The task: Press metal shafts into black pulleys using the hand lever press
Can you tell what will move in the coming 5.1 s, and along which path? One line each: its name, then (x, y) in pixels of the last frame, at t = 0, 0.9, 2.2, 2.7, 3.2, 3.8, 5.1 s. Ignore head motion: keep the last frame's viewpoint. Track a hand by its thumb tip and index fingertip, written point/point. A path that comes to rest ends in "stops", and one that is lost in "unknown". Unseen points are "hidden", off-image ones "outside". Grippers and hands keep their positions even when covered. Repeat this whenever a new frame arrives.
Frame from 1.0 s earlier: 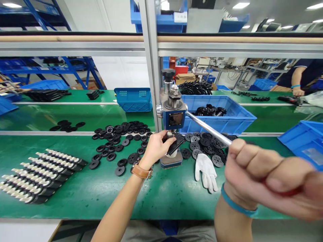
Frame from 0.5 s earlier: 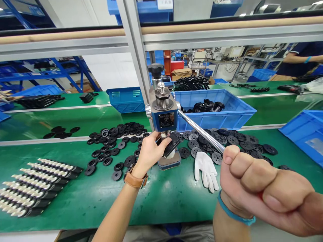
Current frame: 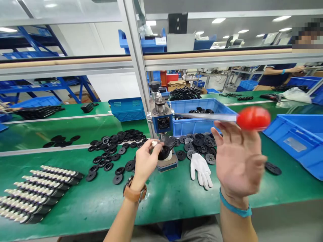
steel press lever with red knob: (222, 117) (200, 93) stops
black pulley and shaft assembly: (161, 151) (162, 185) hidden hidden hidden hidden hidden
dark shaft with white tip: hidden hidden hidden (72, 183) (83, 190) (167, 192) (166, 206)
left hand: (161, 144)/(162, 143) (157, 179)/(160, 175) (70, 192)/(69, 189) (73, 182)/(73, 183) (88, 186)/(87, 188) (165, 192)/(164, 186) (171, 208)/(170, 212)
right hand: (257, 152)/(242, 124) (175, 190)/(173, 172) unknown

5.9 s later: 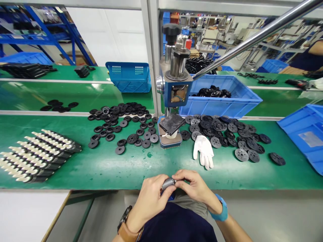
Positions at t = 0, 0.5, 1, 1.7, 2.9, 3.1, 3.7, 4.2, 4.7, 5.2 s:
dark shaft with white tip: (168, 183) (169, 178) (170, 176) (171, 178) (166, 175) (168, 175) (166, 177) (166, 179) (168, 179) (167, 187)
large black perforated pulley disc: hidden hidden hidden hidden (195, 152) (181, 161) (177, 165) (175, 176) (176, 178) (176, 186)
left hand: (173, 184)/(170, 188) (174, 177)/(171, 187) (167, 170)/(172, 184) (175, 179)/(174, 185) (171, 174)/(171, 180) (174, 175)/(173, 181) (173, 175)/(172, 180) (171, 181)/(172, 177) (169, 183)/(170, 177) (170, 189)/(169, 186)
right hand: (174, 182)/(171, 181) (176, 179)/(171, 175) (173, 176)/(170, 173) (176, 178)/(174, 176) (203, 152)/(199, 151) (187, 159)/(181, 159) (183, 174)/(179, 166) (174, 192)/(174, 163) (176, 192)/(173, 166) (178, 204)/(171, 170)

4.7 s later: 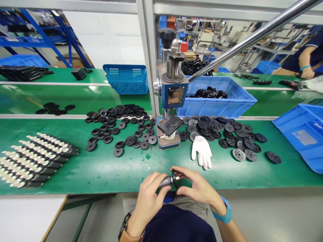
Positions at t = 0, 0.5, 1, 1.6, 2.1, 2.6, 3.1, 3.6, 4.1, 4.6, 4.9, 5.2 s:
dark shaft with white tip: (167, 181) (166, 188) (168, 194) (140, 186) (139, 187) (145, 181) (155, 181) (164, 180) (165, 183) (166, 187) hidden hidden
large black perforated pulley disc: (175, 179) (175, 187) (175, 193) (143, 181) (143, 182) (147, 175) (158, 176) (164, 180) (165, 182) (165, 187) (168, 196) (166, 199)
small black pulley wheel: hidden hidden hidden hidden hidden (173, 166) (178, 169) (180, 172) (171, 180) (176, 185) (170, 195) (171, 195)
left hand: (167, 184)/(169, 179) (169, 191)/(167, 188) (168, 198)/(168, 198) (144, 186)/(146, 180) (145, 186)/(147, 183) (151, 179)/(152, 183) (162, 180)/(161, 175) (167, 181)/(168, 175) (167, 184)/(170, 181) (169, 191)/(173, 187) (169, 199)/(172, 197) (168, 201)/(172, 200)
right hand: (175, 194)/(171, 168) (177, 206)/(169, 171) (177, 209)/(172, 177) (150, 155)/(151, 143) (150, 143)/(149, 139) (171, 169)/(170, 165) (176, 175)/(178, 161) (177, 178)/(181, 164) (167, 190)/(170, 173) (175, 195)/(172, 172) (169, 209)/(163, 184) (172, 216)/(164, 186)

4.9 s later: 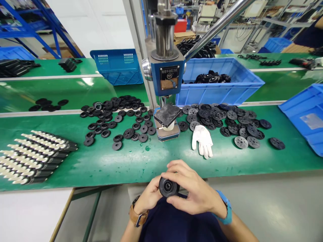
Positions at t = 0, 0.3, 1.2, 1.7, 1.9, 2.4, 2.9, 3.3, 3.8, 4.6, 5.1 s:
large black perforated pulley disc: (168, 186) (166, 189) (166, 196) (166, 194) (168, 189) (175, 185) (176, 185) (166, 186) (169, 186) (169, 183) (168, 181)
small black pulley wheel: (169, 186) (170, 187) (169, 196) (168, 193) (172, 187) (180, 186) (179, 185) (169, 186) (171, 186) (171, 181) (169, 178)
left hand: (169, 189)/(172, 186) (167, 192)/(172, 189) (163, 190)/(161, 193) (162, 186)/(162, 194) (164, 184)/(164, 193) (174, 185)/(169, 196) (173, 184)/(169, 194) (170, 184)/(169, 187) (173, 185)/(169, 190) (168, 187)/(172, 185) (168, 185)/(171, 190)
right hand: (169, 200)/(161, 177) (171, 207)/(162, 178) (169, 218)/(158, 188) (171, 219)/(161, 175) (177, 212)/(166, 167) (177, 172)/(159, 172) (175, 172)/(159, 169) (171, 215)/(160, 170) (167, 214)/(161, 174) (164, 206)/(161, 171) (166, 193)/(168, 166)

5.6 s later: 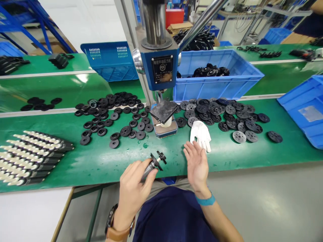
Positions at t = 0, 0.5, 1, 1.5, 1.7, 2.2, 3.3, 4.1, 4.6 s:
steel press lever with red knob: (199, 25) (199, 25) (199, 25) (199, 25) (199, 25) (199, 25) (199, 25) (199, 25) (242, 78)
dark shaft with white tip: (149, 170) (151, 160) hidden hidden hidden (156, 171) hidden hidden hidden
large black perforated pulley disc: (156, 162) (160, 155) (161, 167) (160, 172) (159, 178) (164, 168) (158, 104) stops
small black pulley wheel: (161, 157) (163, 154) (162, 165) (164, 171) (163, 175) (167, 167) hidden (159, 100) (160, 100)
left hand: (158, 168)/(157, 162) (157, 160)/(157, 156) (161, 173)/(163, 168) (158, 178)/(161, 171) (161, 184)/(162, 174) (160, 173)/(163, 164) (161, 103)/(165, 102) stops
right hand: (201, 151)/(190, 140) (192, 147)/(180, 139) (172, 170)/(168, 150) (166, 179)/(161, 172) (165, 187)/(161, 181) (166, 179)/(163, 159) (156, 98)/(154, 102) (175, 74)/(179, 60) unknown

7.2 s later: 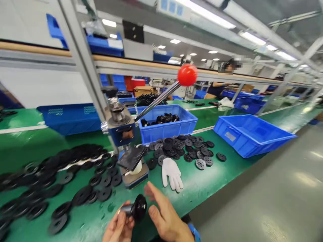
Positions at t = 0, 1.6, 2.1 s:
left hand: (129, 207)/(127, 204) outside outside

